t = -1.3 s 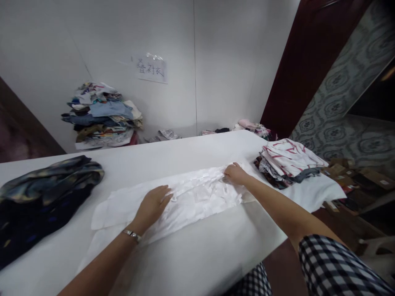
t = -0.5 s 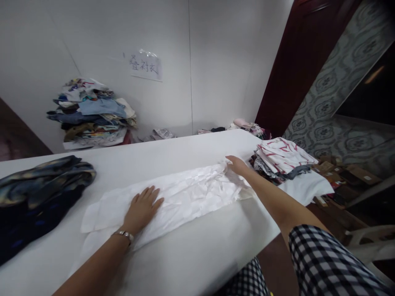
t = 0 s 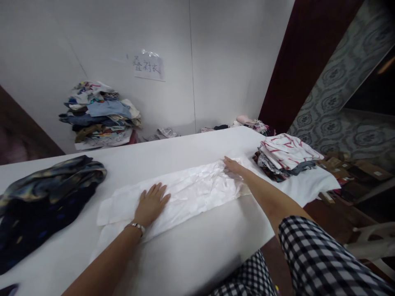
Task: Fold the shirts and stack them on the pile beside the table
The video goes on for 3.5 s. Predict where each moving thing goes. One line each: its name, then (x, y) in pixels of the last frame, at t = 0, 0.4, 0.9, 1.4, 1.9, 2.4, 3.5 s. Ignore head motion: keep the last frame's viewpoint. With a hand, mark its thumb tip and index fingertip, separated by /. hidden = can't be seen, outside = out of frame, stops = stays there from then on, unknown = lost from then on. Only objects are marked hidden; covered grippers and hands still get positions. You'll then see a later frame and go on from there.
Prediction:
right hand: (222, 162)/(221, 159) (217, 202)/(214, 184) (243, 196)/(243, 187) (233, 201)/(232, 189) (257, 181)/(252, 180) (251, 182)/(250, 185) (252, 173)/(249, 175)

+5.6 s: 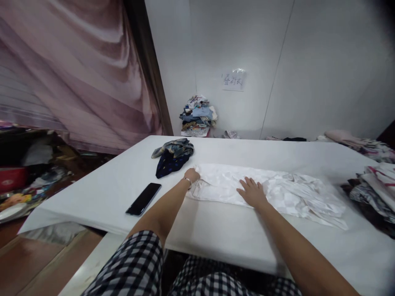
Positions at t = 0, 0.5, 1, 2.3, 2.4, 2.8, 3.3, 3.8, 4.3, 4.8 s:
white shirt: (267, 190) (277, 192) (276, 191) (237, 186) (238, 185) (251, 189) (245, 186) (245, 186) (247, 188) (247, 189)
left hand: (200, 174)/(197, 173) (235, 165)/(230, 165) unknown
right hand: (239, 189)/(240, 181) (239, 189)/(240, 180) (247, 200)/(243, 183) (208, 192)/(209, 183) (215, 185)/(216, 177) (262, 177)/(251, 177) (250, 189)/(254, 173) (251, 189)/(255, 174) (252, 208)/(256, 190) (257, 207)/(255, 208)

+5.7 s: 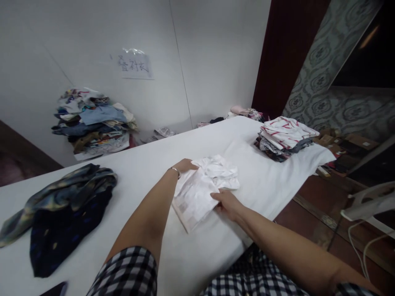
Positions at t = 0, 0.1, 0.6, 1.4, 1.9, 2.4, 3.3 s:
white shirt: (204, 188) (200, 186) (192, 158) (202, 197) (204, 197) (204, 197) hidden
left hand: (198, 168)/(195, 168) (196, 163)/(193, 163) (178, 172)/(177, 166) (182, 196)/(181, 196) (182, 205)/(180, 200) (204, 203)/(199, 190) unknown
right hand: (209, 195)/(211, 195) (210, 191)/(211, 192) (223, 169)/(221, 168) (220, 185)/(221, 170) (227, 191)/(225, 178) (207, 202)/(202, 188) (232, 215)/(226, 212)

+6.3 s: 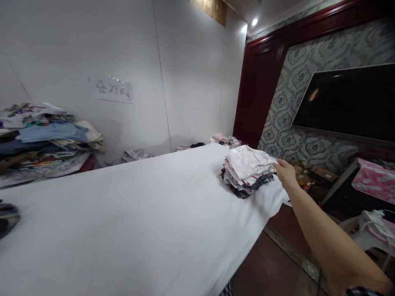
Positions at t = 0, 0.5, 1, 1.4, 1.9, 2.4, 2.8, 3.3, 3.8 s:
white shirt: (250, 160) (251, 163) hidden hidden hidden hidden hidden (244, 171) (244, 171)
blue and yellow plaid shirt: (7, 215) (7, 215) (7, 215) (7, 215) (7, 215) outside outside (63, 242) (63, 250)
right hand: (271, 162)/(271, 160) (236, 167)/(240, 160) unknown

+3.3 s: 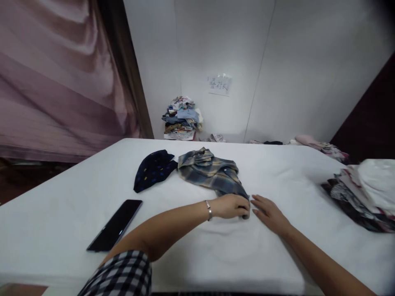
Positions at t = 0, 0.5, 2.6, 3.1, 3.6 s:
blue and yellow plaid shirt: (210, 172) (215, 175) (253, 169) (239, 174) (240, 176)
left hand: (248, 210)/(251, 214) (231, 203)/(230, 199) (211, 133)/(211, 132) (231, 185)/(230, 178) unknown
right hand: (254, 210)/(250, 201) (253, 211)/(248, 200) (319, 163)/(320, 155) (268, 198)/(262, 190) (265, 198)/(260, 189)

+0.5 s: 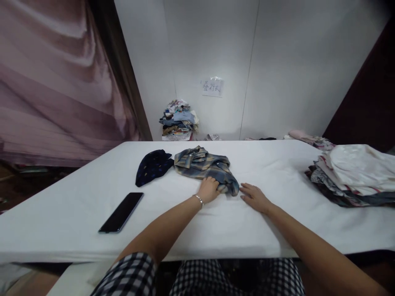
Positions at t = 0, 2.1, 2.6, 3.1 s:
blue and yellow plaid shirt: (206, 168) (240, 161) (228, 167) (229, 168)
left hand: (221, 191)/(220, 188) (201, 131)/(201, 130) (221, 176)/(221, 171) unknown
right hand: (241, 197)/(237, 189) (295, 152)/(297, 145) (255, 186)/(250, 180) (252, 186)/(247, 179)

